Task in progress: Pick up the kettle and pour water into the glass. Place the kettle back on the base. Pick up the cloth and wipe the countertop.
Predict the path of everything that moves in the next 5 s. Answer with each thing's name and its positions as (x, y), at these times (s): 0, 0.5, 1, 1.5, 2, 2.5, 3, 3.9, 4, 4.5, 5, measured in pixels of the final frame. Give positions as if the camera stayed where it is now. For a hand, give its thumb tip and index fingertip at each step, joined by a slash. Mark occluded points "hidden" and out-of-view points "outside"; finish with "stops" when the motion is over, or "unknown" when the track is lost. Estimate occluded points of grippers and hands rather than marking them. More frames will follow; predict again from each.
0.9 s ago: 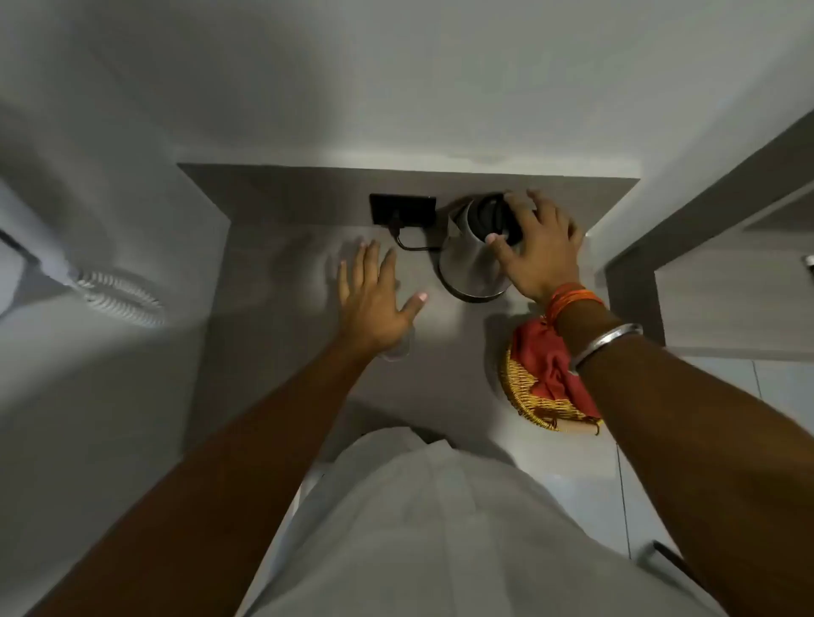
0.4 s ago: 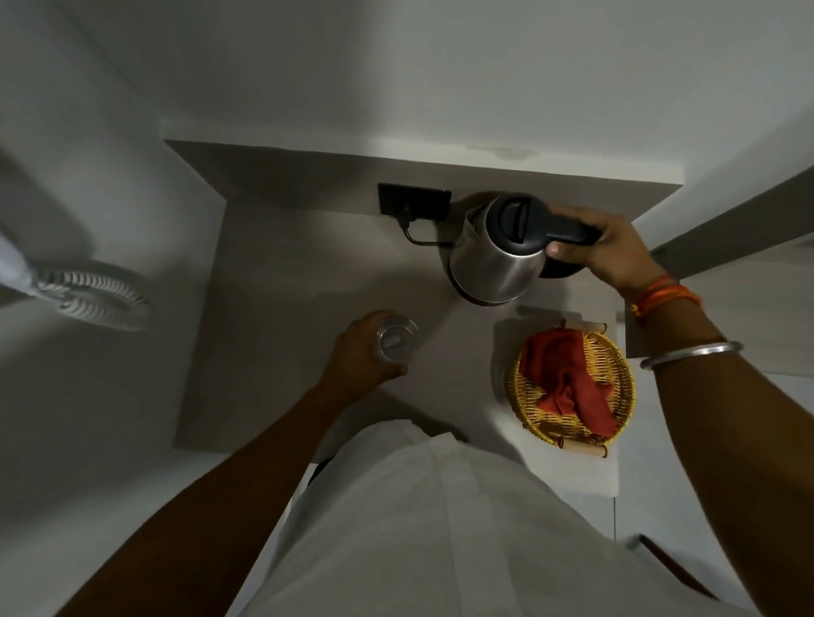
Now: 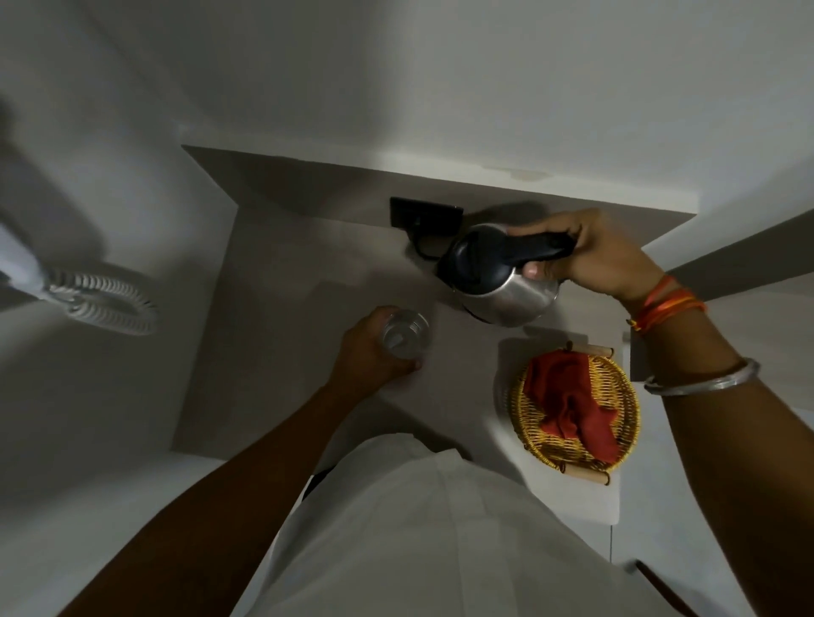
steel electric kettle with black handle: (501, 272) (509, 316) (526, 318) (543, 313) (546, 311) (539, 305) (502, 259) (516, 266) stops
clear drinking glass: (404, 335) (411, 327) (421, 325) (423, 327) (426, 322) (426, 319) (422, 319) (396, 334) (385, 339) (348, 341) (336, 296)
red cloth: (568, 401) (568, 401) (568, 401) (568, 401) (568, 401) (568, 401) (568, 401) (562, 388) (559, 385) (430, 328) (441, 329)
left hand: (424, 367)/(402, 318) (433, 359)/(403, 301) (439, 360)/(414, 301) (439, 363)/(415, 304) (444, 356)/(420, 298) (447, 351)/(419, 295) (439, 350)/(415, 300) (425, 364)/(400, 316) (411, 370)/(383, 318) (378, 372)/(352, 324) (370, 329)/(339, 272)
right hand: (531, 270)/(512, 231) (462, 292)/(450, 272) (457, 291)/(454, 271) (466, 285)/(463, 261) (474, 278)/(477, 260) (489, 276)/(476, 253) (554, 262)/(545, 217) (526, 397)/(569, 386) (537, 399)/(568, 382) (430, 343)/(445, 311) (445, 367)/(460, 314)

